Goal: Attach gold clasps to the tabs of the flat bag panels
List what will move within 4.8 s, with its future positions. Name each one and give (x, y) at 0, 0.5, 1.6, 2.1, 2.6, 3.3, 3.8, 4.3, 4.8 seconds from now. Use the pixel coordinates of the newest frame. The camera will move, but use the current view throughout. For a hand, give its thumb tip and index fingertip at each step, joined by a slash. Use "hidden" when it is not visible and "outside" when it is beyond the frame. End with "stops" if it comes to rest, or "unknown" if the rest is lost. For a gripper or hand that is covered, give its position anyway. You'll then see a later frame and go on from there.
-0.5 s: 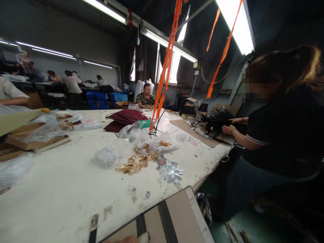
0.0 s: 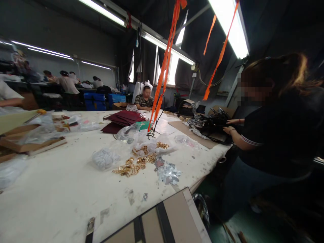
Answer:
hand tool with wrapped handle: hidden outside hidden (189, 182) (165, 205) outside outside outside outside

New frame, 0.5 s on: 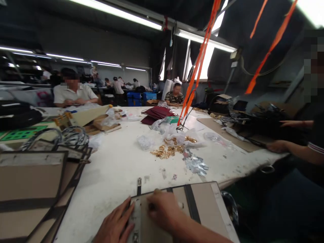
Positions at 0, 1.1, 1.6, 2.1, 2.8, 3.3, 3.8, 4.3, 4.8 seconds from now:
beige bag panel with dark stripes: (181, 213) (177, 216) (174, 222) (165, 228) (162, 237) (168, 232) (175, 230) (171, 220) (166, 216)
hand tool with wrapped handle: (152, 206) hidden (216, 173) (190, 183) (143, 202) (145, 201) (145, 198) (140, 196) (135, 195)
left hand: (126, 222)/(134, 204) (130, 223)/(135, 204) (130, 230)/(135, 207) (131, 234)/(134, 209) (132, 233)/(134, 208) (132, 218)/(132, 198) (135, 210)/(132, 215) stops
right hand: (150, 209)/(148, 206) (201, 169)/(204, 173) (202, 165)/(203, 166) unknown

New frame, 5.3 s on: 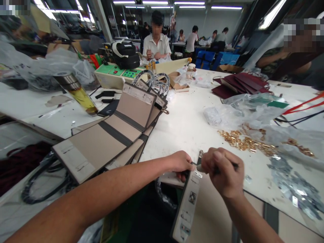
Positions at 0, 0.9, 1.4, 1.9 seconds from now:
left hand: (194, 171)/(191, 172) (280, 174)/(265, 157) unknown

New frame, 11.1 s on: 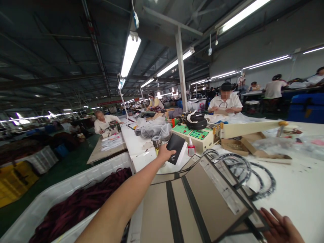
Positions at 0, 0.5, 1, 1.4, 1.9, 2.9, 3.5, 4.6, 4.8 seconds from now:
small black notebook: (175, 148) (259, 242) outside outside outside outside outside outside outside
left hand: (174, 147)/(172, 147) outside/(250, 221) outside outside outside outside outside unknown

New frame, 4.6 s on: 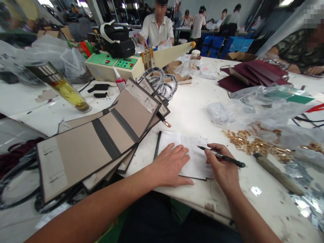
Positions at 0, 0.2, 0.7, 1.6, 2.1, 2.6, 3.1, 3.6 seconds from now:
black pen: (222, 157) (219, 157) (219, 159) (219, 158) (219, 157) (220, 157) (225, 160) (177, 154)
left hand: (194, 184)/(190, 159) (193, 179)/(192, 156) (193, 179)/(192, 156) (193, 178)/(192, 156) (193, 178)/(192, 156) (193, 178)/(192, 156) (193, 178)/(192, 156) (184, 166)/(180, 144)
right hand: (206, 148)/(208, 147) (204, 148)/(204, 148) (202, 149)/(204, 153) (202, 148)/(204, 153) (203, 148)/(205, 153) (203, 148)/(205, 153) (207, 147)/(209, 150) (203, 168)/(210, 154)

